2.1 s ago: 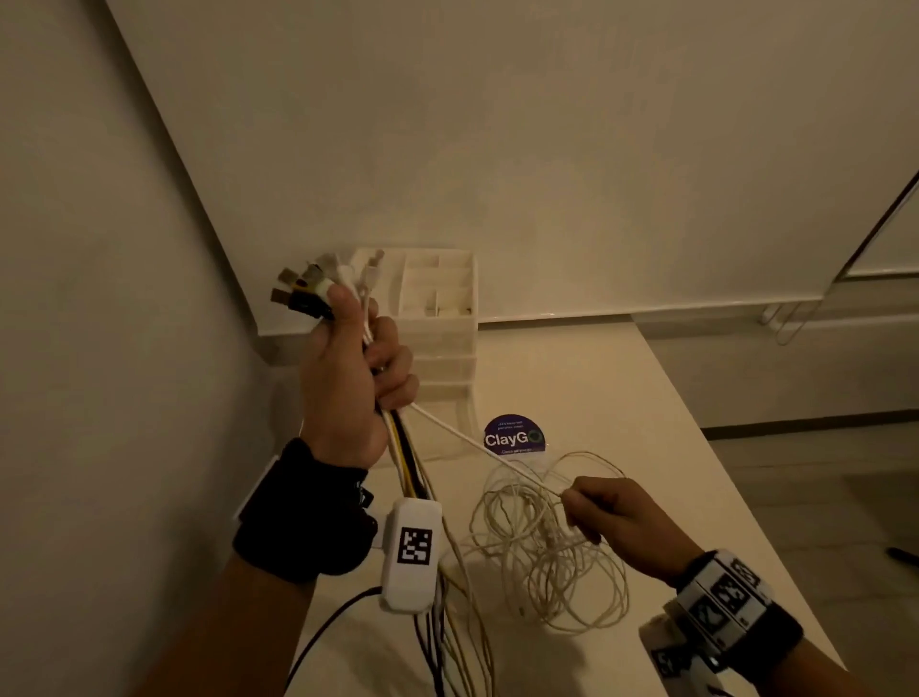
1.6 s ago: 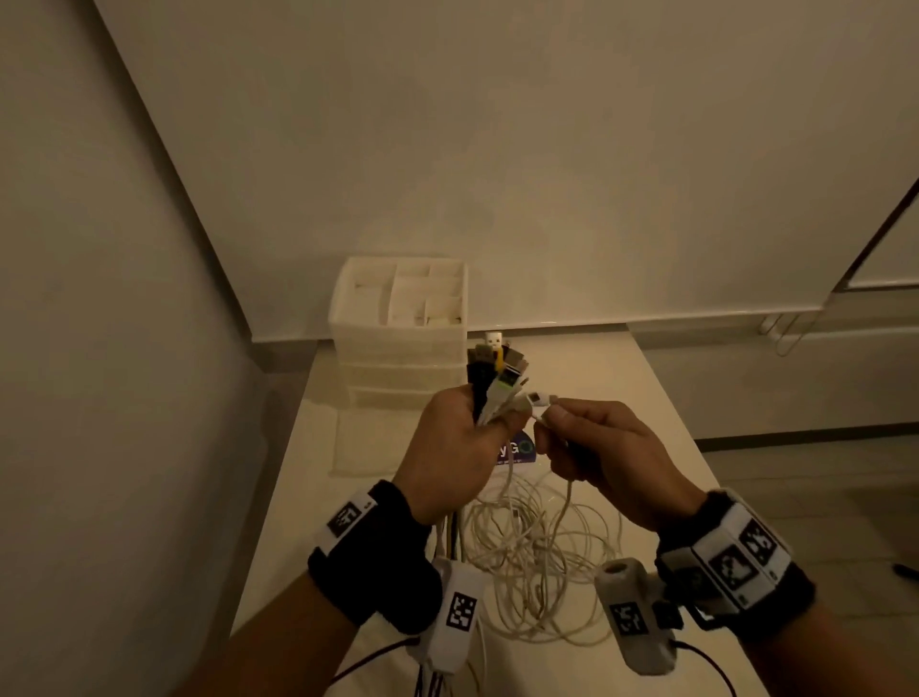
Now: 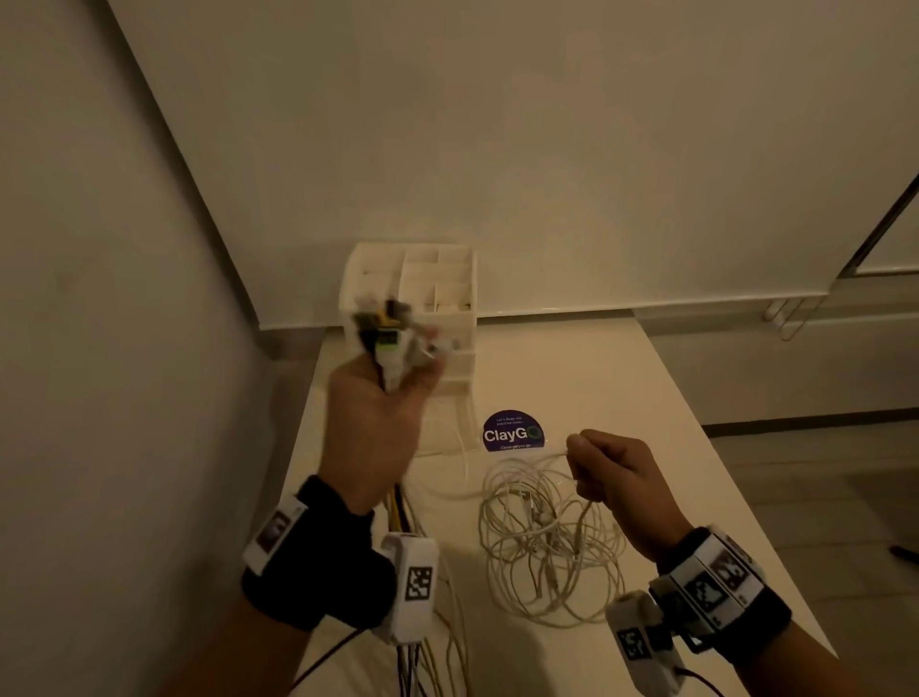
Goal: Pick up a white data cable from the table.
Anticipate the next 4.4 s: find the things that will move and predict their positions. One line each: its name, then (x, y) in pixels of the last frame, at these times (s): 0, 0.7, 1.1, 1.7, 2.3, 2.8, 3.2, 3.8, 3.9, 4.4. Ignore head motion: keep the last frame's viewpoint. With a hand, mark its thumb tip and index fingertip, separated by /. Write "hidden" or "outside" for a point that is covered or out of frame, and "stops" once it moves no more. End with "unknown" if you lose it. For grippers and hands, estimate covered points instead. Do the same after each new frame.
bundle of mixed-color cables: (388, 438) (442, 480) hidden hidden (423, 582) (483, 561) (535, 534) (515, 475) (512, 473) (484, 473)
white data cable: (531, 460) (561, 502) hidden hidden hidden hidden hidden hidden hidden hidden
white data cable: hidden hidden hidden hidden hidden hidden (620, 550) (616, 518) (628, 514) (542, 432)
left hand: (437, 352)/(440, 343) (506, 439)/(506, 450) unknown
right hand: (575, 439)/(591, 480) (580, 527)/(566, 559) unknown

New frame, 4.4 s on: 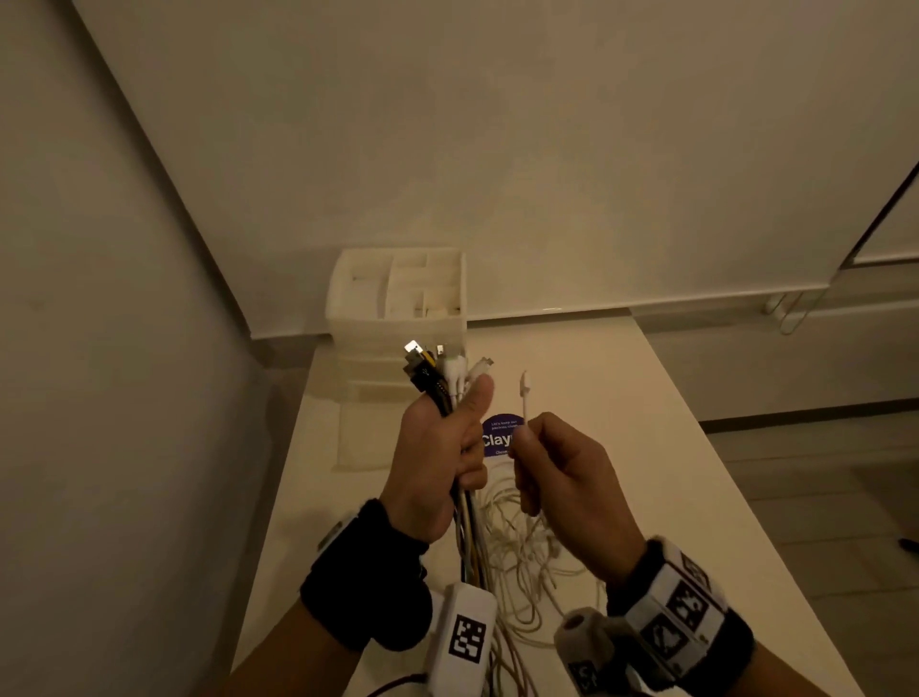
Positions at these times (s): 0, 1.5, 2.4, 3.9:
bundle of mixed-color cables: (464, 492) (458, 488) (465, 472) (449, 465)
white data cable: (526, 446) (533, 489) (549, 461) (530, 450)
left hand: (490, 381)/(471, 415) (530, 444)/(524, 448) (530, 431)/(530, 423) (493, 394)/(499, 400)
right hand: (521, 431)/(523, 467) (535, 437)/(526, 472) (556, 438)/(556, 472) (528, 442)/(527, 459)

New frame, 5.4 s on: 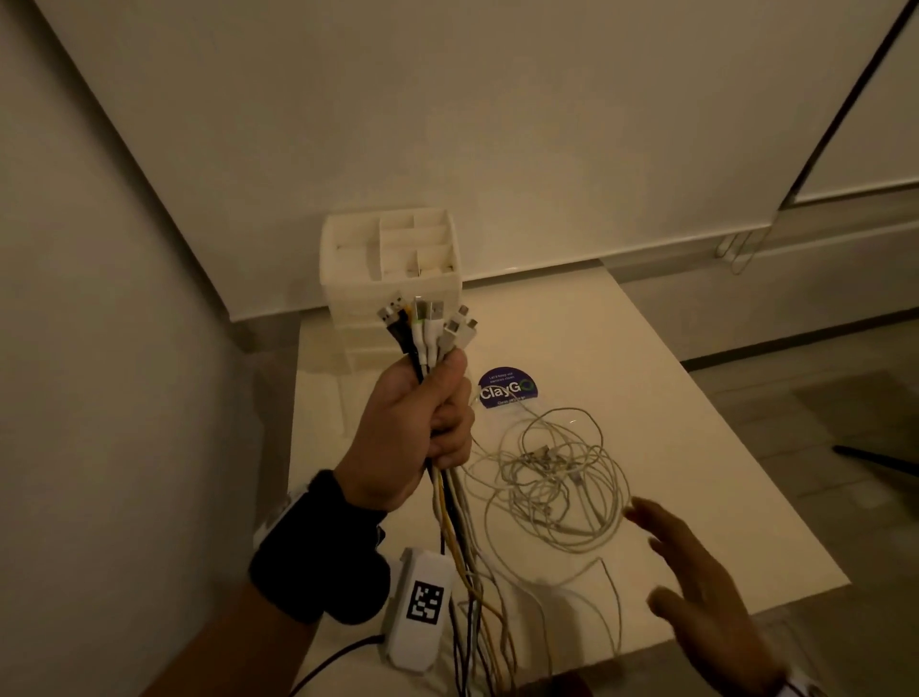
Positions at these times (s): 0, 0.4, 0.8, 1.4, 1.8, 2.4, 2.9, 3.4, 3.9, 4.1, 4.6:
bundle of mixed-color cables: hidden (451, 490) (449, 453) (458, 426) (519, 420) (565, 411) (552, 399) (518, 411) (394, 374) (416, 414) (530, 430)
white data cable: hidden hidden hidden hidden hidden (622, 454) (629, 360) (546, 399) (531, 442) (545, 463) (589, 414)

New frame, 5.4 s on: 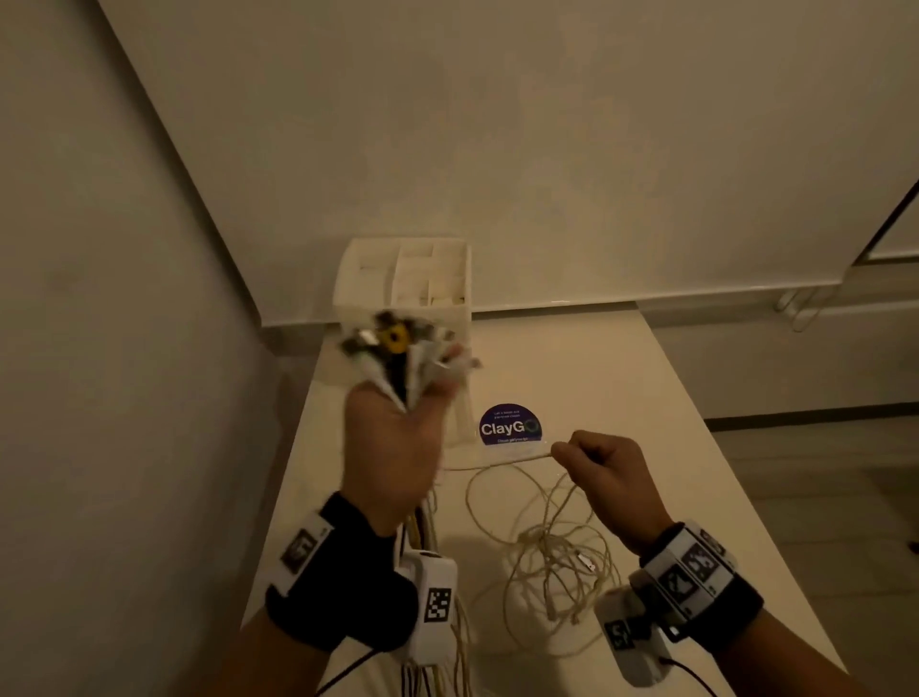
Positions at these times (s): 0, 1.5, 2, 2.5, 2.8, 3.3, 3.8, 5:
bundle of mixed-color cables: (406, 474) (373, 460) (359, 493) (344, 530) (334, 554) (323, 513) (358, 509) (443, 470)
white data cable: (524, 460) (524, 413) hidden hidden hidden hidden hidden hidden
left hand: (455, 362)/(455, 354) (388, 345)/(404, 368) unknown
right hand: (554, 448)/(587, 481) (568, 460)/(555, 457) unknown

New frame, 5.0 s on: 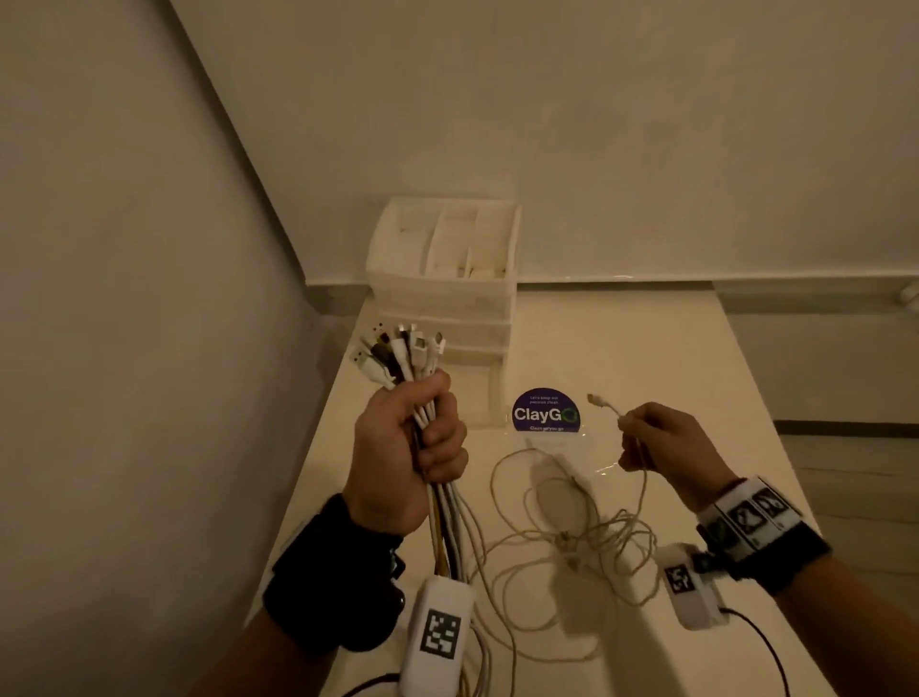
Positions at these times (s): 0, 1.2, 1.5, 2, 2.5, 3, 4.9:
bundle of mixed-color cables: (438, 486) (365, 475) (286, 450) (467, 503) (340, 442) (407, 483) hidden
white data cable: (642, 467) (458, 507) (481, 519) (577, 519) (518, 420) (539, 473) hidden
left hand: (439, 382)/(432, 406) (324, 322)/(379, 354) (269, 275)/(303, 322) (562, 439)/(555, 462) (351, 298)/(342, 343) (489, 406)/(492, 397) unknown
right hand: (623, 422)/(622, 436) (506, 546)/(494, 570) (586, 536)/(600, 584) (563, 414)/(560, 472) (594, 457)/(605, 507) (554, 438)/(594, 489) unknown

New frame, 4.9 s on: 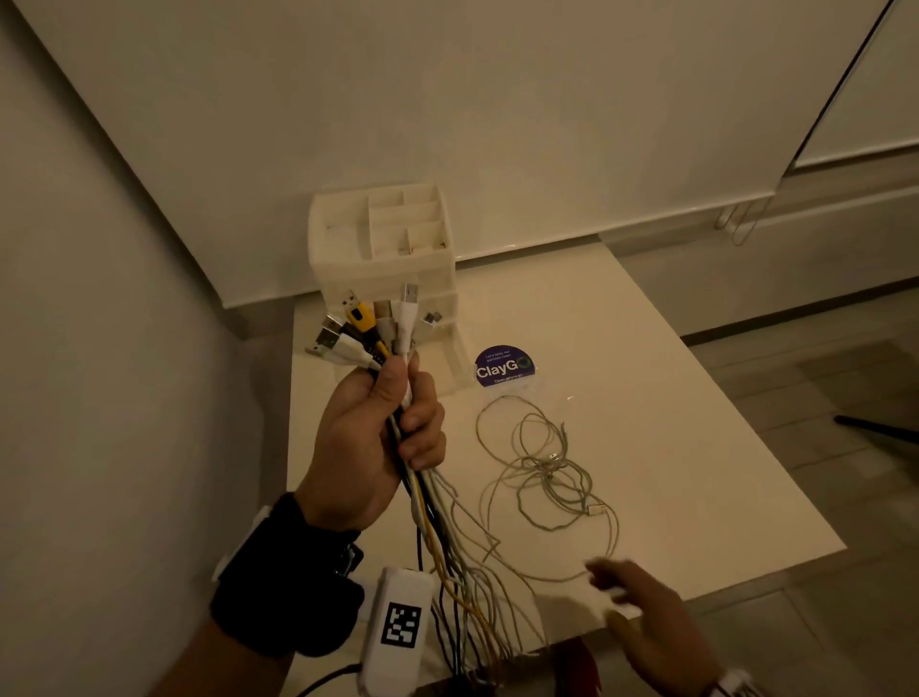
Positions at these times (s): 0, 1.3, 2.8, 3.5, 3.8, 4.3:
bundle of mixed-color cables: hidden (492, 467) (519, 381) (486, 389) (416, 376) (504, 386)
white data cable: (546, 481) (546, 481) (586, 405) (534, 399) (554, 417) (566, 403)

